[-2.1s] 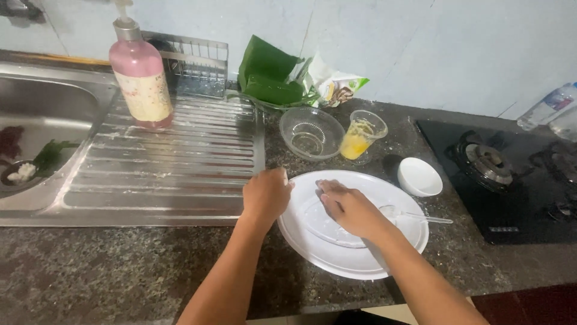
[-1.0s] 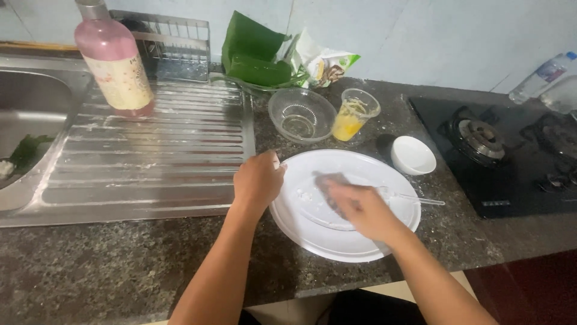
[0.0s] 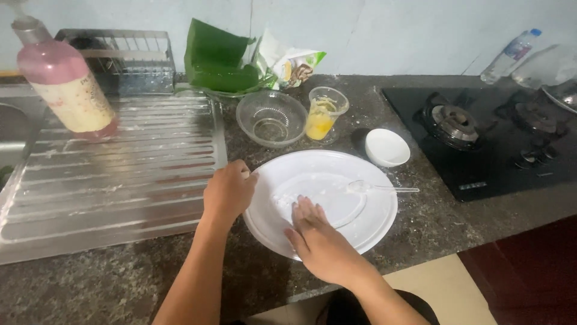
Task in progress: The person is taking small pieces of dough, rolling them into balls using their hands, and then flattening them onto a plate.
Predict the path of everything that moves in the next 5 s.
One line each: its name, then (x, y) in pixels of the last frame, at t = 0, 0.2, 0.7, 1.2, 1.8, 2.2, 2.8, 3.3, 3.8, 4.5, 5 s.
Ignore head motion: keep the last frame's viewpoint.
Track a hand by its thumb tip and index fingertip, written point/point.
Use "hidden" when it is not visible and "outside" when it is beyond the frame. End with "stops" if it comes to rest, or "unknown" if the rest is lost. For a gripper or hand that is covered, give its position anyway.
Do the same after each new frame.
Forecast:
clear plastic spoon: (382, 188) (382, 188) (382, 188) (382, 188) (371, 184) (365, 184) stops
right hand: (286, 230)/(293, 206) (313, 208)/(319, 194) (312, 215)/(308, 207) (345, 215)/(335, 192) (350, 214)/(350, 196) (342, 218)/(342, 218) (371, 213)/(372, 217) (357, 219)/(358, 226) (297, 250)/(302, 249) (288, 234)/(296, 211) (293, 225)/(294, 221)

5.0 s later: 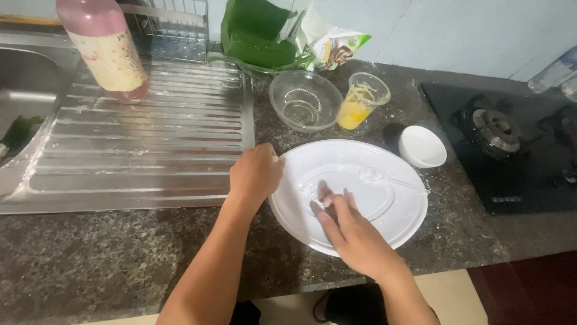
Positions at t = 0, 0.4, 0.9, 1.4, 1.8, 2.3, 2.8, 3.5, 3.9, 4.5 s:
white dough crumbs: (310, 192) (315, 199) (315, 199) (316, 210) (320, 213) (319, 211) (314, 213) (320, 211) (320, 212) (325, 210)
right hand: (321, 215)/(320, 211) (346, 223)/(350, 228) (335, 207)/(333, 192) (312, 200)/(298, 178) (322, 206)/(301, 193) (334, 208)/(313, 198) (326, 215)/(306, 210) (330, 206)/(310, 199) (339, 214)/(317, 204) (348, 210)/(327, 200)

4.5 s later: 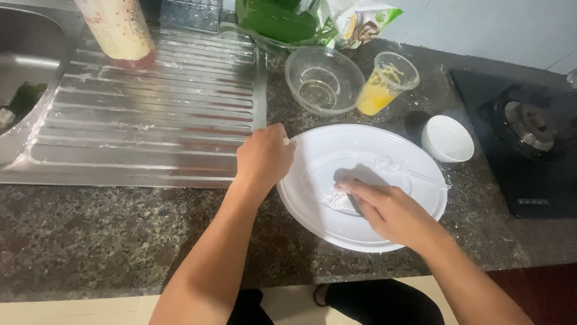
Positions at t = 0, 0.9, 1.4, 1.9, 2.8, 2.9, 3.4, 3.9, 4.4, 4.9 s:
white dough crumbs: (337, 199) (336, 203) (337, 205) (346, 199) (346, 199) (346, 199) (352, 201) (352, 198) (354, 196) hidden
left hand: (288, 143)/(281, 141) (290, 145)/(282, 143) (286, 147)/(279, 139) (288, 147)/(281, 139) (289, 146)/(282, 143) (289, 146)/(281, 143) (295, 142)/(283, 154) (295, 143)/(284, 153) (297, 144)/(286, 151) (315, 105)/(315, 112)
right hand: (362, 201)/(340, 188) (340, 206)/(317, 194) (356, 216)/(337, 198) (350, 219)/(353, 178) (355, 201)/(352, 171) (356, 198)/(359, 170) (331, 233)/(332, 198) (334, 227)/(338, 193) (340, 219)/(343, 194) (344, 219)/(352, 193)

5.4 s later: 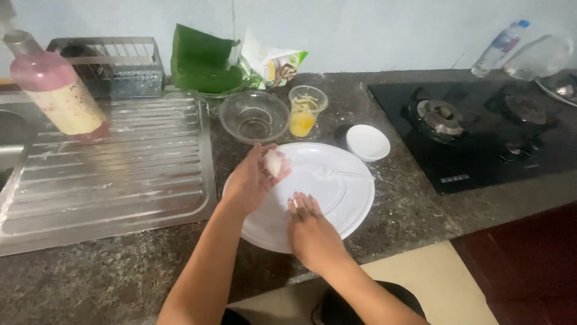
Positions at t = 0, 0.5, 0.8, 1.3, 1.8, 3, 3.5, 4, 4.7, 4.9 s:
white dough lump: (273, 163) (287, 178) (291, 178) (290, 173) (290, 175) (282, 155) (295, 154) (290, 155) (291, 160) (294, 161)
left hand: (257, 144)/(276, 147) (281, 157)/(298, 165) (296, 166)/(306, 174) (295, 163)/(298, 161) (293, 163)/(298, 162) (272, 149)/(284, 142) (302, 163)/(301, 148) (291, 150)/(294, 142) (282, 153)/(294, 146) (287, 158)/(297, 146)
right hand: (295, 225)/(290, 202) (293, 193)/(290, 174) (283, 188)/(283, 176) (282, 189)/(284, 173) (283, 192)/(282, 180) (293, 168)/(284, 150) (305, 163)/(299, 149) (302, 168)/(297, 153) (304, 168)/(293, 157) (307, 168)/(297, 160)

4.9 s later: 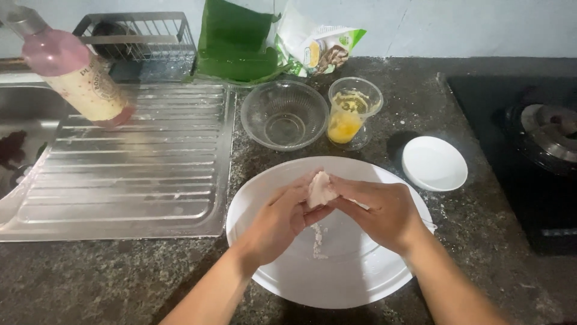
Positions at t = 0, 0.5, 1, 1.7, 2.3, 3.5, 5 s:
white dough lump: (321, 190) (320, 185) (322, 182) (335, 190) (333, 194) (335, 189) (327, 189)
left hand: (310, 186)/(330, 167) (318, 181)/(337, 175) (314, 189)/(319, 165) (327, 206)/(336, 173) (322, 213)/(336, 176) (328, 206)/(327, 163) (322, 199)/(321, 172)
right hand: (338, 200)/(325, 188) (337, 194)/(321, 179) (335, 185)/(314, 190) (331, 191)/(320, 185) (339, 191)/(327, 189) (336, 193)/(330, 191) (336, 180)/(322, 189)

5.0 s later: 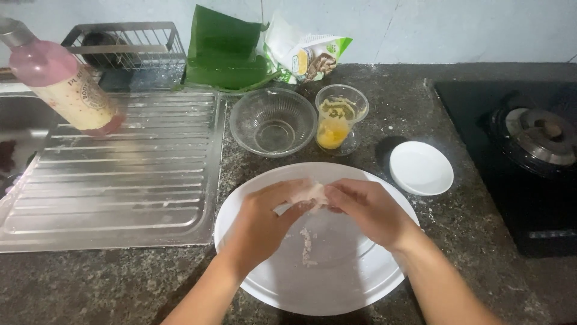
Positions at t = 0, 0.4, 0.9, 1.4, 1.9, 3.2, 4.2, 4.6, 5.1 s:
white dough lump: (313, 194) (288, 180) (305, 195) (312, 191) (309, 197) (311, 211) (308, 203) (309, 204) (312, 209)
left hand: (308, 204)/(307, 177) (286, 183)/(291, 164) (303, 197)/(306, 172) (306, 195)/(310, 174) (304, 203)/(311, 184) (308, 202)/(325, 209) (307, 196)/(324, 193) (315, 210)/(324, 189) (307, 201)/(326, 197)
right hand: (321, 185)/(309, 193) (325, 202)/(317, 204) (321, 216)/(310, 181) (325, 207)/(317, 187) (325, 217)/(319, 181) (318, 218)/(307, 196) (323, 216)/(315, 188) (324, 206)/(315, 191) (333, 216)/(321, 191)

